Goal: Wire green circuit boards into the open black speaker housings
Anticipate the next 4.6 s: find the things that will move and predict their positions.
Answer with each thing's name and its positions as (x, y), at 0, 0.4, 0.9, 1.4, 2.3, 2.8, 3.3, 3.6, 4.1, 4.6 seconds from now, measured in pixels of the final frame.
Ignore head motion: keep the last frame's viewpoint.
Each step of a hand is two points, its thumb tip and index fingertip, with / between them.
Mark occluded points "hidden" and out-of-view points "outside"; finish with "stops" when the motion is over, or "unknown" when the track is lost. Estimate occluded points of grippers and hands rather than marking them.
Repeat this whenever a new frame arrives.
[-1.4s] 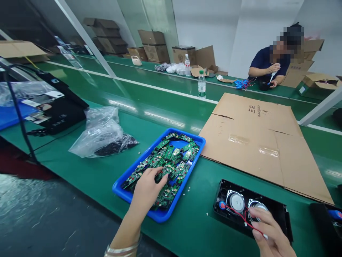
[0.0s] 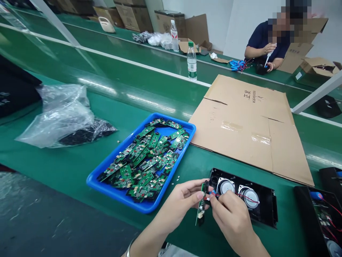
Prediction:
green circuit board: (202, 203) (203, 205) (203, 206) (201, 209) (229, 206) (234, 200) (231, 197) (233, 200) (234, 205) (234, 206)
left hand: (207, 193)/(211, 181) (211, 193)/(214, 181) (213, 196)/(216, 184) (208, 202)/(209, 192) (233, 208)/(229, 194) (236, 204)/(234, 192) (233, 201)/(233, 192) (235, 204)/(235, 194) (232, 207)/(241, 201) (231, 208)/(240, 205)
right hand: (214, 200)/(207, 199) (213, 204)/(206, 203) (214, 205)/(207, 202) (232, 211)/(231, 197) (251, 208)/(244, 210) (242, 210)/(237, 212) (246, 205)/(237, 202) (242, 204)/(238, 213) (242, 204)/(236, 210) (240, 204)/(235, 201)

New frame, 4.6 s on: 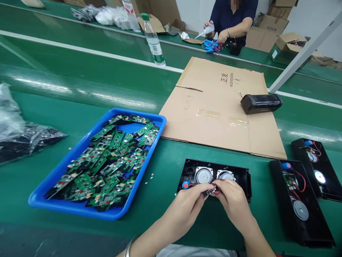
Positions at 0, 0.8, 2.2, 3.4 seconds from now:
green circuit board: (208, 192) (201, 189) (204, 185) (207, 190)
left hand: (204, 195)/(215, 189) (200, 192)/(203, 184) (201, 191)/(205, 183) (198, 197)/(209, 188)
right hand: (214, 189)/(211, 187) (234, 180)/(231, 185) (212, 183)/(209, 189) (215, 187)/(210, 183)

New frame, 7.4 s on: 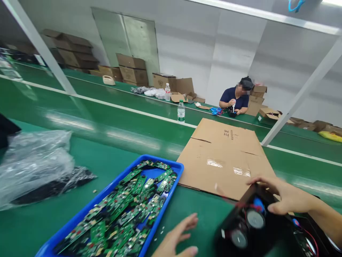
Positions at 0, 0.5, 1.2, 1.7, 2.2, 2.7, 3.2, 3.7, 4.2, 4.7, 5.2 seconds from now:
open black speaker housing: (248, 225) (219, 250) (222, 255) stops
green circuit board: hidden hidden hidden (139, 206) (166, 227) (193, 256) (194, 250) (194, 252) outside outside outside
right hand: (268, 207)/(248, 186) (200, 243)/outside outside (214, 255)/(212, 256) (206, 253)/outside (205, 246)/outside (203, 250)/outside (204, 248)/outside outside outside outside

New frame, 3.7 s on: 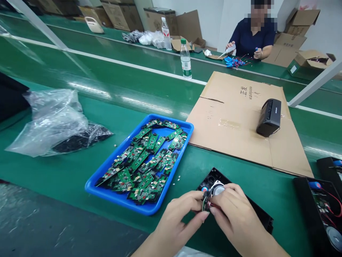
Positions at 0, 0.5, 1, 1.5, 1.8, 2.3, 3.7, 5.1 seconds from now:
green circuit board: (206, 201) (199, 214) (219, 210) (221, 206) (221, 204) (221, 203) (222, 200) (228, 212)
left hand: (203, 211)/(201, 221) (202, 217)/(203, 205) (224, 216)/(219, 204) (224, 210)/(226, 203) (225, 209)/(227, 204) (220, 205)/(230, 204) (223, 204)/(227, 190) (224, 212)/(236, 210)
right hand: (216, 203)/(210, 208) (231, 219)/(225, 228) (234, 207)/(232, 212) (232, 207)/(227, 214) (233, 204)/(228, 215) (230, 203)/(224, 195) (235, 221)/(231, 228) (231, 212)/(232, 206)

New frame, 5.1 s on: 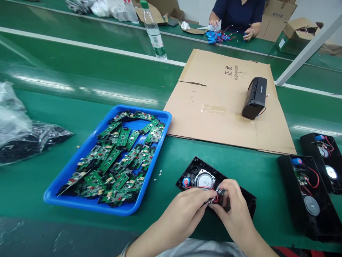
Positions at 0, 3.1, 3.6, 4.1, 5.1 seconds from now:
open black speaker housing: hidden (233, 173) (221, 172) stops
green circuit board: hidden hidden hidden (156, 126) (184, 192)
left hand: (205, 202)/(218, 198) (205, 156)/(214, 151) (187, 137)/(190, 132) (159, 131)/(159, 130) (185, 191)/(191, 186)

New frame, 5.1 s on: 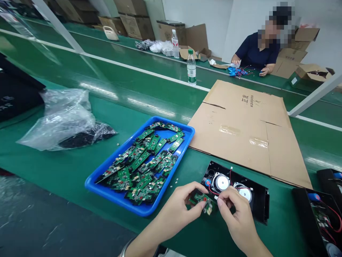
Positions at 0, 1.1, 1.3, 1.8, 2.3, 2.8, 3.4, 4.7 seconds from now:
green circuit board: (202, 203) (204, 216) (205, 217) (196, 205) (212, 192) (217, 192) (218, 195) (214, 191)
left hand: (203, 202)/(208, 198) (209, 218)/(210, 214) (206, 218)/(209, 217) (202, 210)/(197, 207) (219, 192)/(213, 188) (222, 190)/(219, 190) (220, 198)/(222, 194) (216, 191)/(215, 187)
right hand: (219, 199)/(218, 210) (213, 209)/(216, 220) (212, 209)/(214, 219) (247, 187)/(246, 180) (233, 193)/(231, 193) (226, 195)/(223, 199) (227, 195)/(222, 199) (241, 189)/(237, 188)

